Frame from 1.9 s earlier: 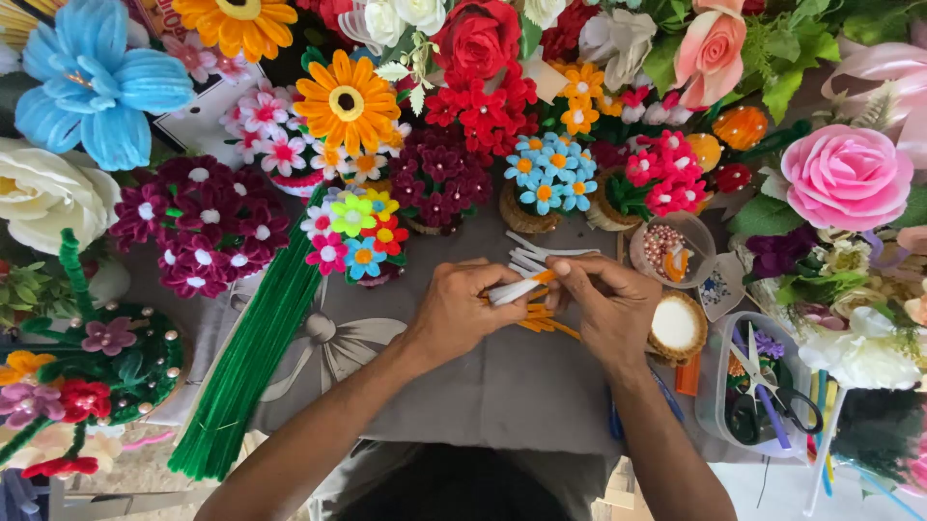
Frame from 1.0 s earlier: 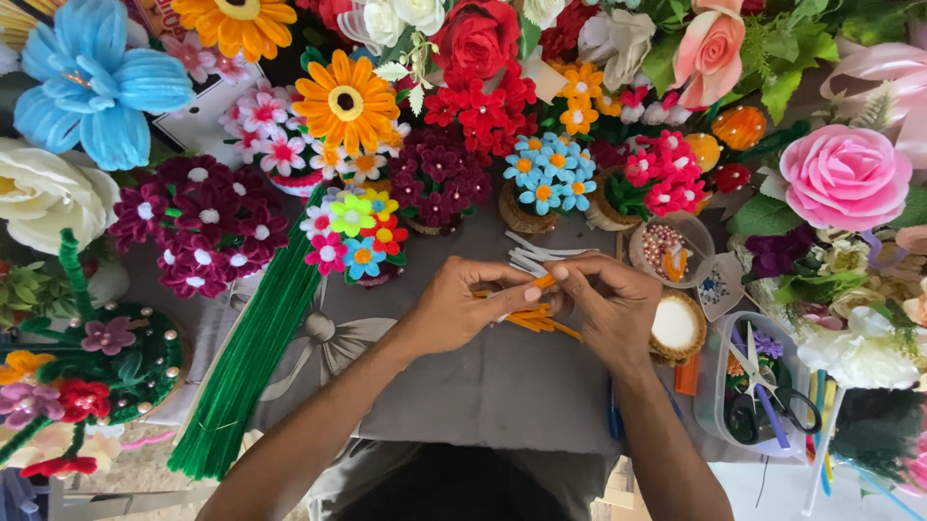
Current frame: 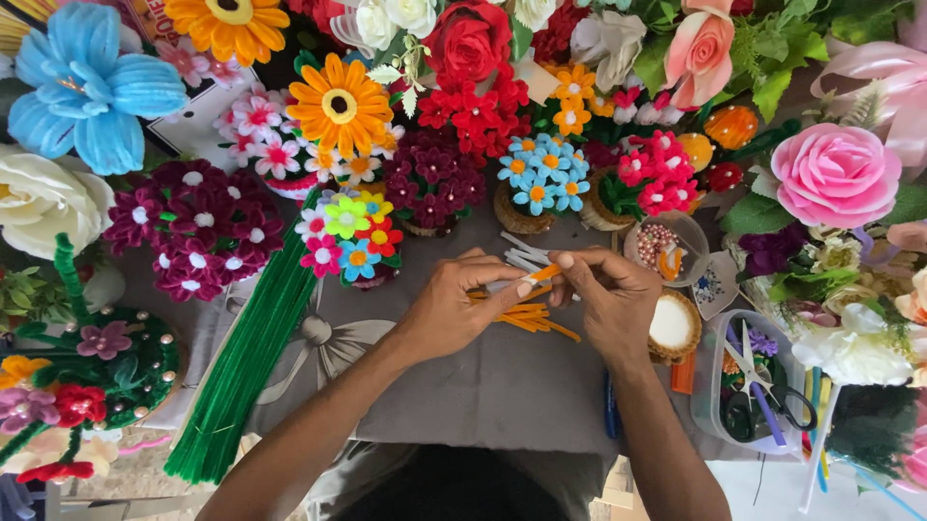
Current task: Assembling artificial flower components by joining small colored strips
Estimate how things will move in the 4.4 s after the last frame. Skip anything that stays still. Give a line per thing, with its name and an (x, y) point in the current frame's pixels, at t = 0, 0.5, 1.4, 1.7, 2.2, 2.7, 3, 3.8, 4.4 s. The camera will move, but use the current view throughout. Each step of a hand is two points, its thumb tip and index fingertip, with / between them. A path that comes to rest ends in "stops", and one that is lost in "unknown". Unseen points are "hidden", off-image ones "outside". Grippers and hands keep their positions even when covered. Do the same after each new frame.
left hand: (530, 287)/(540, 278) (524, 287)/(530, 279) (523, 287)/(526, 275) (523, 287)/(524, 278) (522, 287)/(523, 280) (526, 285)/(534, 272) (527, 276)/(538, 275) (521, 273)/(525, 282) (520, 292)/(517, 306)
right hand: (560, 257)/(555, 258) (558, 257)/(555, 263) (563, 255)/(557, 263) (558, 256)/(552, 261) (540, 271)/(543, 288) (547, 259)/(550, 282) (547, 263)/(549, 286) (543, 263)/(542, 283) (531, 297)/(523, 290)

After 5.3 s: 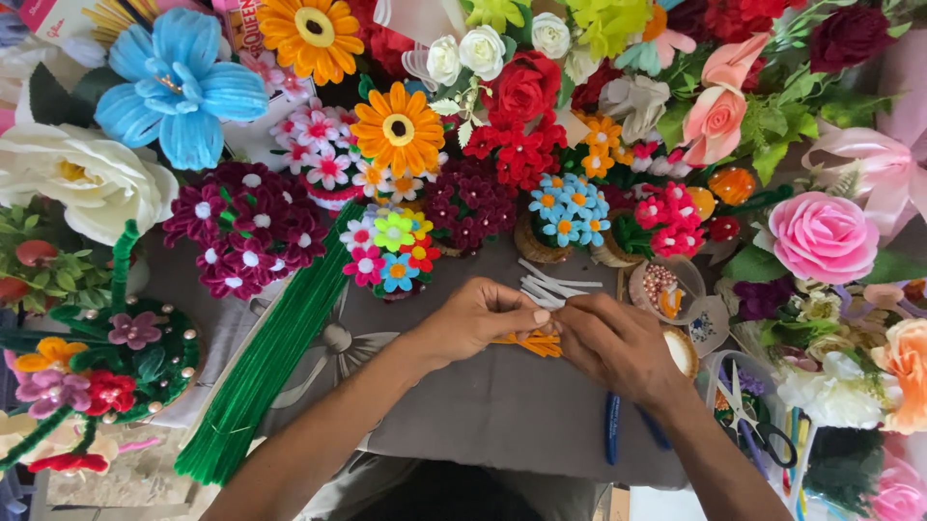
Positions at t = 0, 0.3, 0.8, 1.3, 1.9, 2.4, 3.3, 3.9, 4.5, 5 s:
orange and white pipe cleaner bundle: (550, 313) (555, 318) (564, 319) (560, 317) (562, 314) (557, 301) (553, 294) (535, 273) (542, 286) (535, 279)
left hand: (546, 323)/(544, 335) (555, 321)/(553, 328) (550, 339)/(549, 336) (548, 328)/(549, 335) (550, 319)/(554, 327) (543, 308)/(550, 306) (543, 298)/(547, 310) (536, 276)/(540, 271) (542, 296)/(542, 287) (540, 286)/(535, 280)
right hand: (560, 322)/(555, 323) (557, 321)/(555, 320) (572, 332)/(569, 344) (571, 332)/(552, 318) (564, 324)/(554, 318) (552, 303)/(557, 314) (563, 311)/(556, 308) (524, 304)/(522, 306) (541, 306)/(537, 324) (530, 307)/(528, 289)

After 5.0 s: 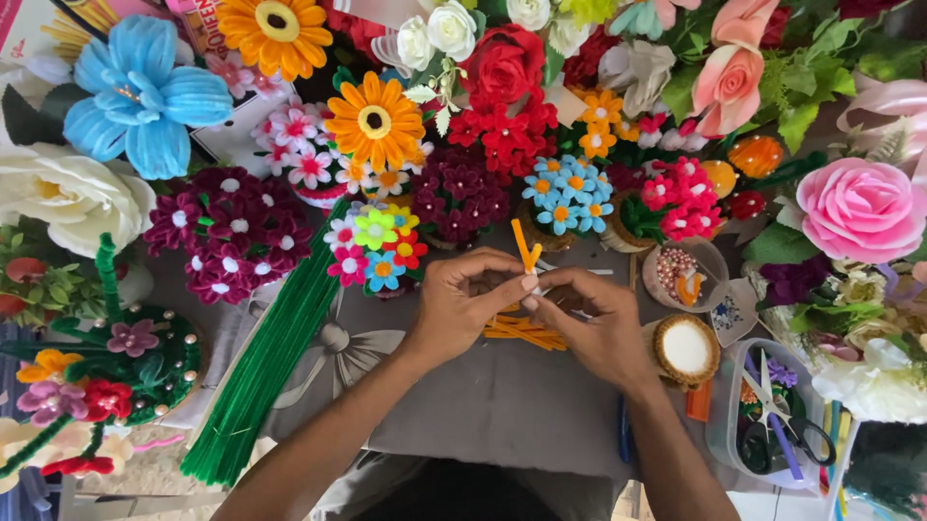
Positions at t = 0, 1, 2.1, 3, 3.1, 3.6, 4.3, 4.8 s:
right hand: (527, 300)/(525, 282) (537, 298)/(532, 287) (526, 305)/(534, 296) (519, 316)/(533, 299) (519, 315)/(533, 298) (520, 316)/(534, 297) (538, 298)/(528, 287) (537, 297)/(528, 292)

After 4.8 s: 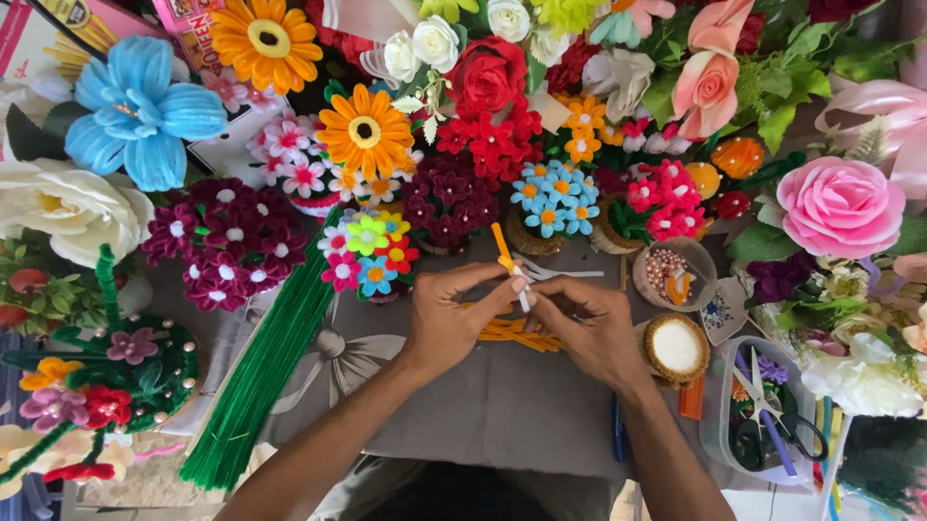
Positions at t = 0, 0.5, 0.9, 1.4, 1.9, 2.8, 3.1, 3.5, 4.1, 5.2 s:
left hand: (526, 278)/(525, 273) (523, 287)/(518, 276) (499, 266)/(517, 262) (523, 288)/(518, 270) (513, 276)/(516, 264) (519, 286)/(519, 276) (526, 289)/(524, 275) (520, 287)/(517, 275) (517, 281)/(513, 271) (524, 278)/(520, 264)
right hand: (526, 298)/(518, 293) (528, 294)/(522, 303) (529, 293)/(527, 304) (529, 303)/(532, 306) (529, 299)/(528, 284) (520, 311)/(512, 313) (520, 309)/(510, 311) (517, 315)/(508, 319) (513, 309)/(506, 312) (517, 308)/(504, 331)

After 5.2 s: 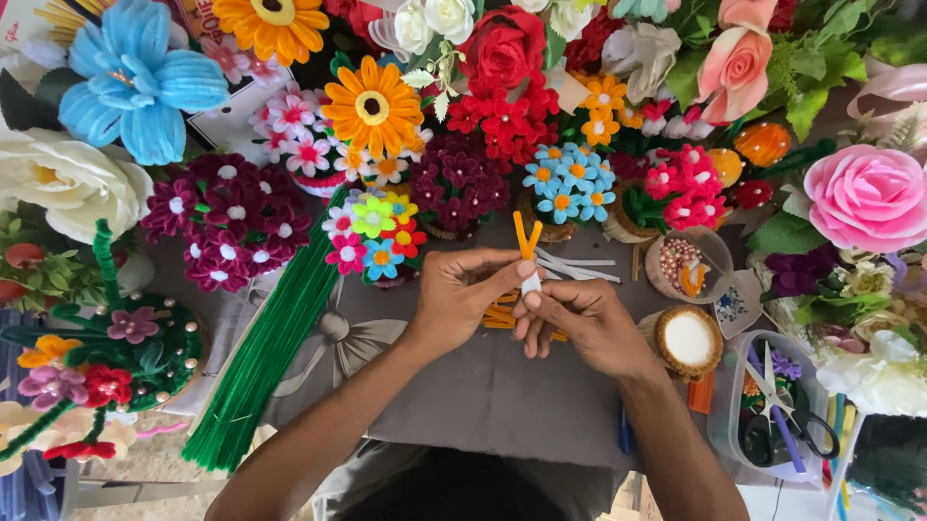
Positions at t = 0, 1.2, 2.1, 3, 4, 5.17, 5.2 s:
orange and white pipe cleaner bundle: (529, 262) (531, 256) (526, 256) (544, 290) (530, 264) stops
left hand: (536, 265)/(532, 250) (539, 269)/(536, 251) (530, 258)/(528, 255) (546, 300)/(547, 293) (532, 267)/(531, 258) stops
right hand: (527, 295)/(513, 318) (530, 288)/(517, 314) (526, 291)/(513, 317) (560, 277)/(559, 270) (547, 275)/(544, 265) (533, 289)/(536, 282) (532, 289)/(536, 282)

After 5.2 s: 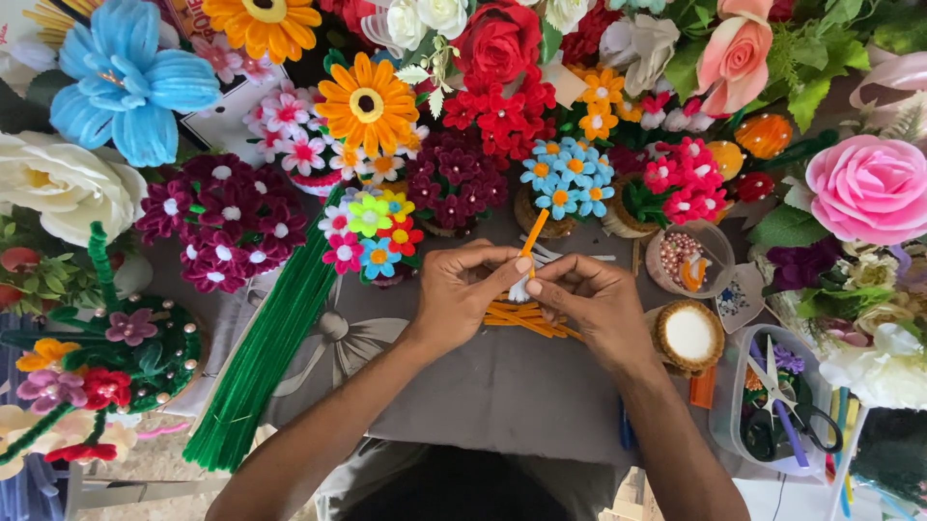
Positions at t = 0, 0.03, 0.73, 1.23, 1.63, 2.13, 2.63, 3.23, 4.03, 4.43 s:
orange and white pipe cleaner bundle: (526, 263) (526, 263) (524, 262) (529, 256) (532, 256) (526, 245) (544, 271) (532, 274) (522, 273) (520, 265)
left hand: (528, 262)/(525, 255) (529, 261)/(525, 255) (528, 260)/(525, 253) (533, 266)/(529, 251) (535, 268)/(533, 257) (524, 254)/(523, 250) (541, 287)/(543, 286) (528, 292)/(535, 293) (539, 289)/(538, 285) (534, 272)/(533, 273)
right hand: (531, 285)/(534, 278) (531, 285)/(534, 279) (527, 290)/(519, 283) (530, 284)/(522, 283) (523, 285)/(515, 284) (543, 272)/(539, 271) (549, 270)/(541, 271) (548, 277)/(538, 263) stops

